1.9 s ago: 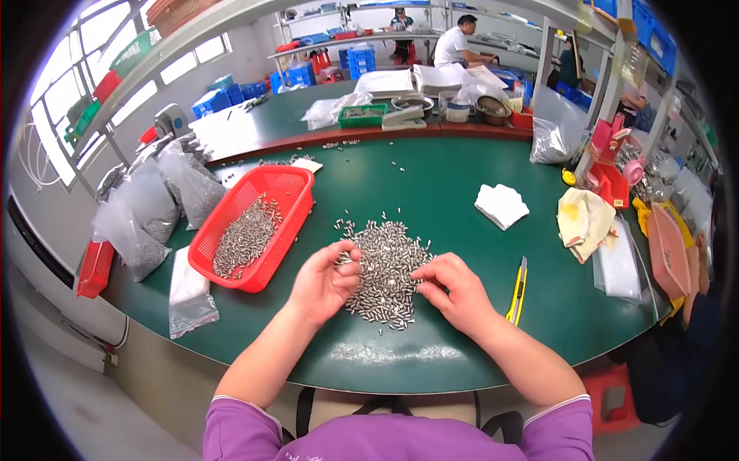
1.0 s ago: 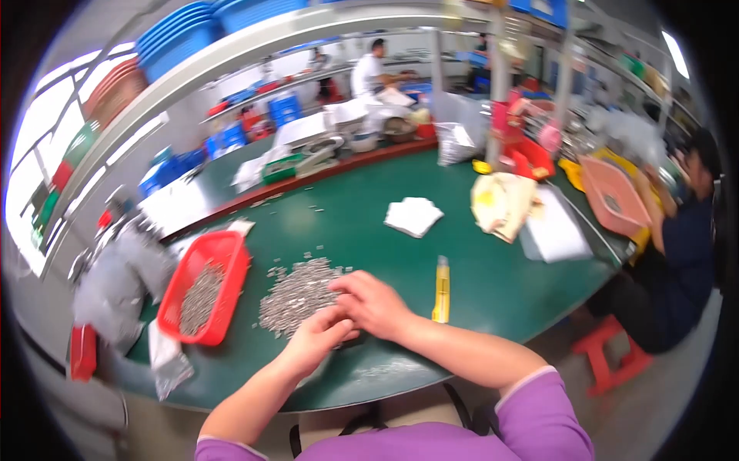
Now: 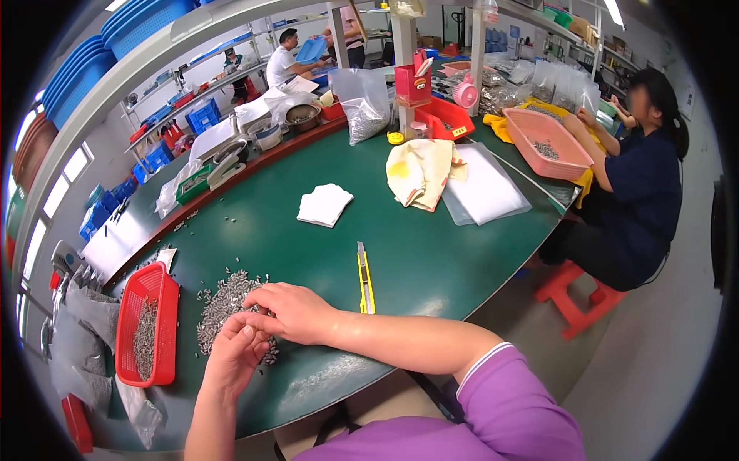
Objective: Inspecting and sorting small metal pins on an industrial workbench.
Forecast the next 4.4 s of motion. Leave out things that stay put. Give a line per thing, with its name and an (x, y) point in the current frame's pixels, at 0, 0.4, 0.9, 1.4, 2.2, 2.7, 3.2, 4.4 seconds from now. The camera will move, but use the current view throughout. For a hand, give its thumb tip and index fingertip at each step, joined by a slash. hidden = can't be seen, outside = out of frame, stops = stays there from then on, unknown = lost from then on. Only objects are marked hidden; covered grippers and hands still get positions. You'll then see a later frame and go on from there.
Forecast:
left hand: (249, 325)/(253, 316) (247, 324)/(257, 320) (248, 330)/(256, 327) (251, 329)/(255, 320) (251, 332)/(256, 323) (252, 331)/(255, 322) (254, 337)/(257, 325) (253, 331)/(326, 299)
right hand: (250, 320)/(251, 303) (251, 323)/(253, 310) (253, 327)/(253, 313) (256, 328)/(255, 314) (255, 330)/(257, 316) (257, 330)/(254, 314) (257, 335)/(254, 319) (220, 188)/(203, 202)

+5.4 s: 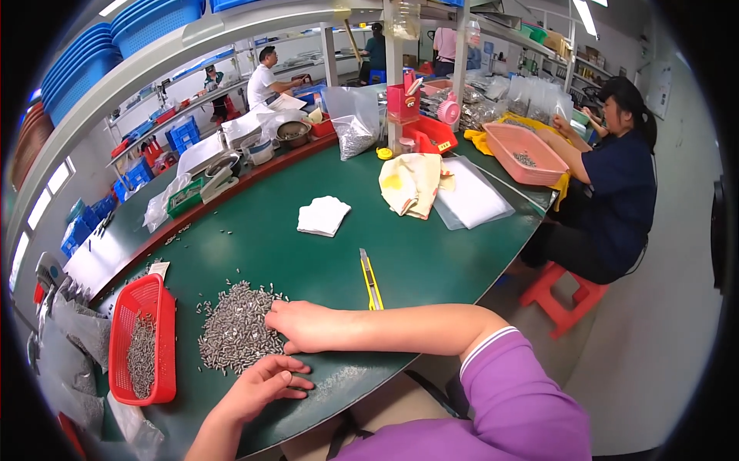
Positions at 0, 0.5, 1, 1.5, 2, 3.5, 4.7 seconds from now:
left hand: (289, 373)/(300, 366) (266, 361)/(278, 352) (260, 362)/(268, 355) (277, 369)/(283, 362) (283, 371)/(286, 363) (265, 357)/(281, 356) (277, 363)/(282, 365)
right hand: (291, 349)/(276, 329) (293, 348)/(287, 341) (283, 354)/(269, 346) (288, 364)/(262, 355) (283, 367)/(265, 353) (296, 326)/(284, 322) (290, 359)/(279, 351)

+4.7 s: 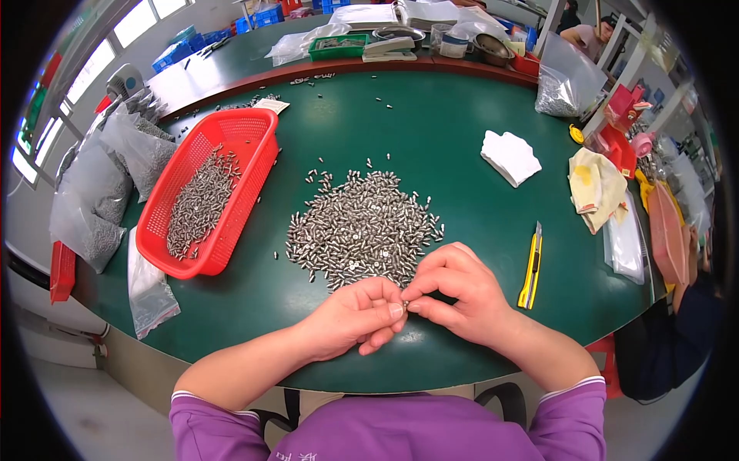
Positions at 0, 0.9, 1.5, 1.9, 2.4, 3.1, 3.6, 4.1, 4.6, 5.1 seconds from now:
right hand: (416, 306)/(412, 294) (412, 310)/(410, 300) (415, 302)/(412, 292) (412, 308)/(409, 298) (412, 308)/(414, 299) (420, 301)/(420, 292) (419, 301)/(420, 292) (417, 306)/(418, 297) (416, 301)/(413, 293) (442, 266)/(436, 253)

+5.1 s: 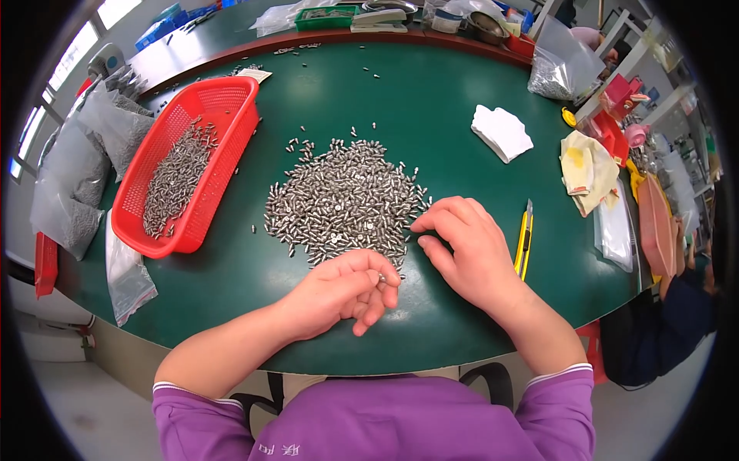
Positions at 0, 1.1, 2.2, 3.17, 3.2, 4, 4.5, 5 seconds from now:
left hand: (376, 274)/(395, 279) (384, 274)/(387, 281) (380, 271)/(389, 275) (369, 257)/(392, 279) (368, 254)/(392, 278) (390, 286)/(390, 286) (371, 265)/(390, 278) (385, 281)/(388, 283)
right hand: (430, 240)/(423, 226) (400, 273)/(397, 264) (410, 273)/(413, 265) (423, 282)/(417, 275) (423, 283)/(416, 275) (401, 286)/(396, 268) (412, 275)/(410, 267) (405, 278)/(405, 267)

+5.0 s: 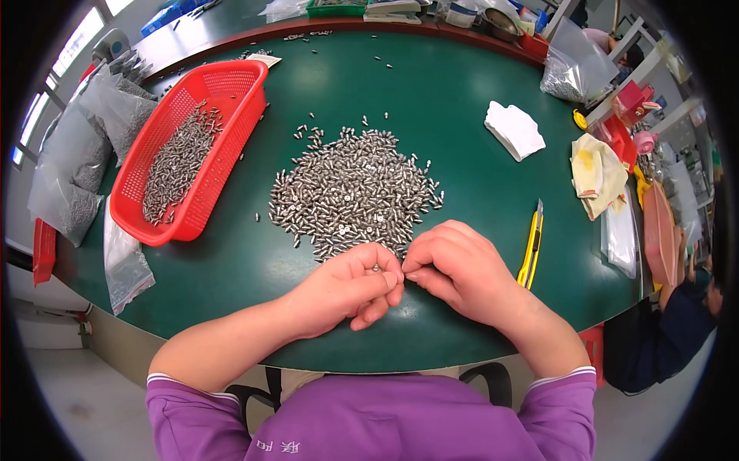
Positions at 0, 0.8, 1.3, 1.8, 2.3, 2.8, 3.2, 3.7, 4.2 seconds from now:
handful of small metal pins: (375, 271) (390, 276) (382, 271) (379, 269) (377, 272) (382, 283) (377, 269) (375, 276) (382, 276)
left hand: (394, 276)/(397, 278) (389, 266)/(400, 279) (385, 276)/(403, 276) (393, 276)/(397, 274) (397, 276)/(399, 279) (385, 264)/(403, 275) (388, 268)/(401, 273) (401, 281)/(399, 282) (381, 261)/(402, 272)
right hand: (414, 274)/(415, 262) (429, 247)/(425, 232) (423, 261)/(425, 252) (412, 275)/(409, 258) (418, 279)/(398, 260) (433, 249)/(430, 238) (422, 256)/(421, 246) (407, 279)/(401, 270) (422, 257)/(418, 247)

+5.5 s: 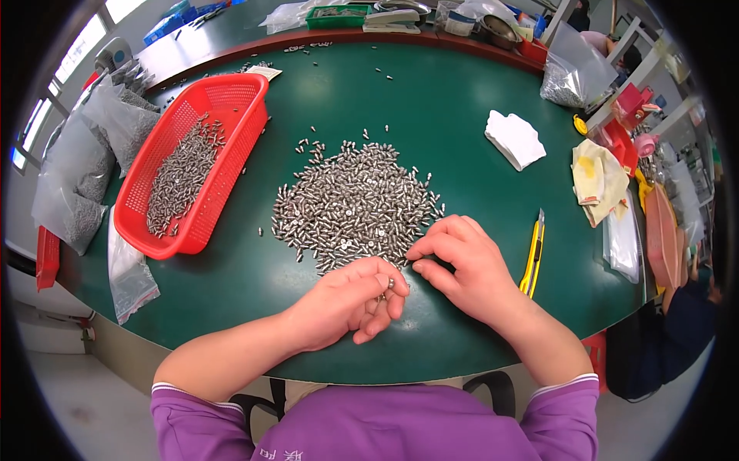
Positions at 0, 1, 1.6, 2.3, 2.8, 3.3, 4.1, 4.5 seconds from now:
small metal pin: (410, 263) (403, 285) hidden hidden hidden hidden hidden hidden
left hand: (385, 277)/(401, 288) (399, 289)/(398, 287) (379, 272)/(398, 290) (394, 281)/(397, 285) (391, 280)/(401, 291) (378, 270)/(401, 284) (400, 292)/(401, 294) (387, 280)/(406, 290)
right hand: (424, 265)/(419, 256) (412, 289)/(411, 272) (425, 265)/(418, 252) (412, 289)/(410, 270) (421, 264)/(414, 246) (424, 269)/(422, 261) (410, 289)/(402, 283) (431, 252)/(429, 242)

